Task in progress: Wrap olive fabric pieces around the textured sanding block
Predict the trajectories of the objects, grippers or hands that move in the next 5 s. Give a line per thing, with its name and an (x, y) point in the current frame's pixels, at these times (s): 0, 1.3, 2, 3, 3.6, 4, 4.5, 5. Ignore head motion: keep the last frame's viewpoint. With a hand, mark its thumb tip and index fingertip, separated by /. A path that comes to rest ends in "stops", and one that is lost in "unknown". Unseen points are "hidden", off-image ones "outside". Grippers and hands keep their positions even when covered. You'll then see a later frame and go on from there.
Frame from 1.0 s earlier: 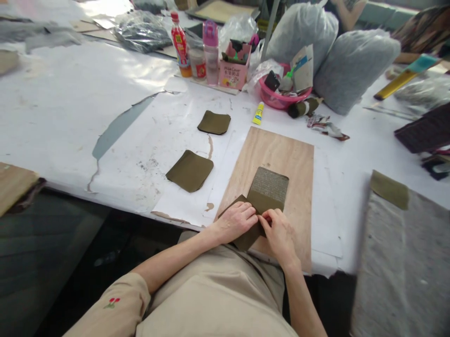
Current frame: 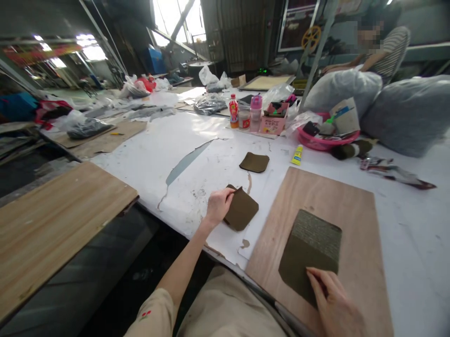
olive fabric piece: (240, 209) (227, 203) stops
olive fabric piece: (304, 269) (318, 266) (356, 279) (317, 299) (317, 298) (312, 290) stops
left hand: (232, 196)/(235, 194) (257, 222)/(260, 220) (297, 264)/(301, 250) (294, 267)/(291, 267) (297, 260)/(296, 260) (292, 252)/(291, 254) (291, 254)/(292, 256) (287, 252)/(292, 257)
right hand: (312, 278)/(310, 272) (317, 286)/(309, 283) (361, 301)/(353, 295) (320, 283)/(315, 280) (312, 272)/(314, 276) (309, 268)/(307, 266) (316, 271)/(304, 262) (316, 272)/(302, 260)

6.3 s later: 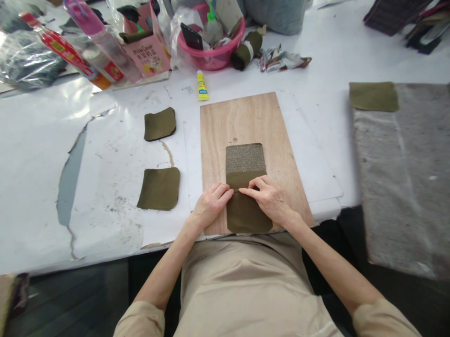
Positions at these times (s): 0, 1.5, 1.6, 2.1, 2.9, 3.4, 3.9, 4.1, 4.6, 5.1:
left hand: (229, 196)/(233, 193) (228, 198)/(234, 192) (227, 198)/(233, 192) (229, 198)/(234, 191) (235, 200)/(240, 193) (234, 200)/(241, 191) (235, 202)/(245, 189) (235, 202)/(246, 189) (238, 202)/(248, 189) (240, 200)/(252, 188)
right hand: (250, 192)/(240, 192) (248, 194)/(240, 190) (248, 194)/(241, 190) (249, 193)/(240, 190) (249, 193)/(241, 189) (257, 190)/(248, 190) (258, 191)/(250, 189) (263, 190)/(255, 188) (267, 190)/(257, 189) (271, 190)/(261, 188)

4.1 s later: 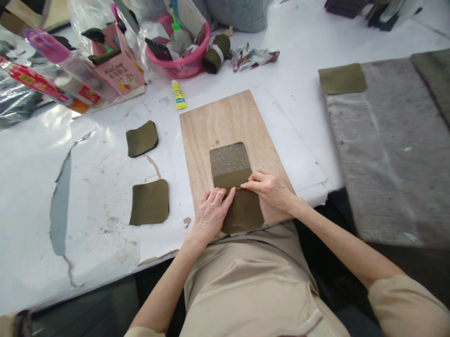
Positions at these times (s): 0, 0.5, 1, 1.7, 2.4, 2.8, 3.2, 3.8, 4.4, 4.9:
left hand: (224, 204)/(234, 189) (227, 203)/(236, 189) (229, 200)/(240, 187) (230, 199)/(241, 186) (232, 200)/(244, 186) (235, 200)/(247, 186) (235, 200)/(250, 186) (223, 201)/(231, 190) (215, 200)/(217, 195) (215, 198)/(218, 190)
right hand: (248, 187)/(242, 187) (252, 186)/(244, 187) (256, 186)/(247, 186) (254, 187)/(250, 184) (256, 186)/(251, 187) (259, 189)/(251, 187) (264, 188)/(255, 185) (261, 191)/(252, 185) (247, 191)/(247, 188) (246, 190)/(247, 191)

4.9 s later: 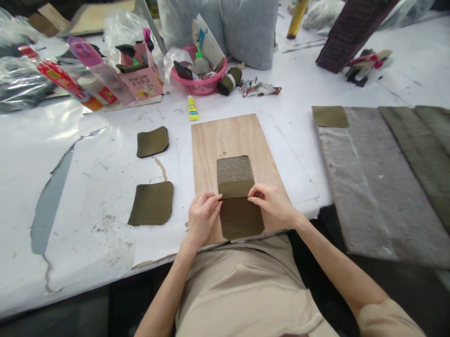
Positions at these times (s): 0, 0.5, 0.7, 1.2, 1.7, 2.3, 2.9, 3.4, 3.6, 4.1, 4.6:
olive fabric piece: (241, 217) (238, 208) (235, 205) (229, 198) (223, 196) (222, 194) (221, 195) (214, 198) (213, 201) (218, 200) (227, 201)
left hand: (220, 203)/(224, 196) (228, 200)/(225, 191) (225, 198)/(222, 192) (213, 190)/(215, 193) (207, 189)/(208, 192) (211, 187)/(211, 191) (203, 184)/(205, 191) (201, 181)/(201, 190) (204, 180)/(203, 187) (204, 183)/(203, 183) (223, 182)/(226, 183)
right hand: (250, 198)/(251, 200) (251, 188)/(251, 193) (248, 184)/(250, 191) (246, 175)/(243, 184) (249, 169)/(240, 181) (234, 177)/(236, 180) (235, 178)/(236, 186) (230, 185)/(231, 193) (225, 196)/(228, 197) (229, 192)/(232, 194) (231, 188)/(232, 189)

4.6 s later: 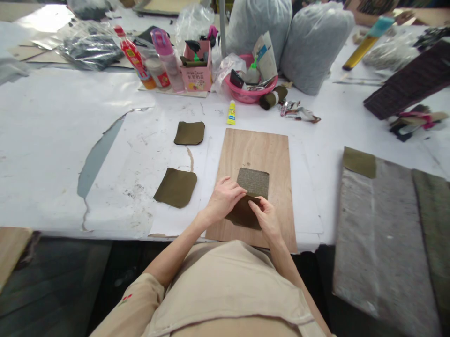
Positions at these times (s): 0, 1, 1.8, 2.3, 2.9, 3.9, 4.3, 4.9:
olive fabric piece: (243, 211) (242, 212) (239, 209) (234, 203) (179, 186) (177, 185) stops
olive fabric piece: (248, 222) (248, 222) (248, 222) (248, 222) (248, 222) (248, 222) (246, 208) (247, 209)
left hand: (244, 193)/(246, 195) (247, 200)/(246, 203) (238, 201)/(235, 204) (223, 191)/(224, 195) (163, 189)/(162, 183) (168, 189)/(161, 181) (229, 195)/(233, 194) (239, 194)/(239, 191)
right hand: (250, 202)/(248, 201) (253, 199)/(251, 204) (255, 194)/(253, 204) (260, 194)/(255, 197) (243, 205)/(242, 205) (248, 200)/(247, 196) (248, 197)/(248, 194) (247, 197)/(249, 195)

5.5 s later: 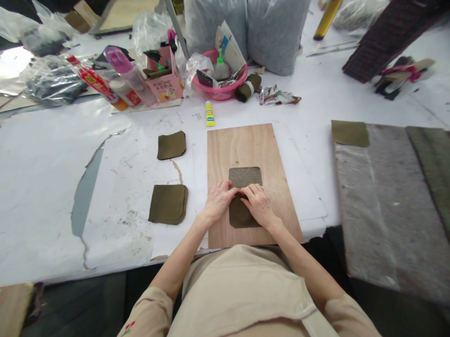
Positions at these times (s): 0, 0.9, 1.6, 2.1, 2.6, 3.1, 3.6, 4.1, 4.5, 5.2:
left hand: (233, 195)/(238, 193) (235, 199)/(234, 200) (233, 198)/(235, 199) (231, 201)/(235, 199) (230, 201)/(234, 199) (230, 202)/(235, 198) (231, 202)/(235, 199) (229, 203)/(235, 199) (223, 203)/(229, 200) (224, 205)/(231, 199)
right hand: (243, 198)/(241, 194) (252, 205)/(253, 204) (250, 199)/(246, 200) (253, 200)/(242, 198) (252, 200)/(240, 198) (249, 202)/(241, 199) stops

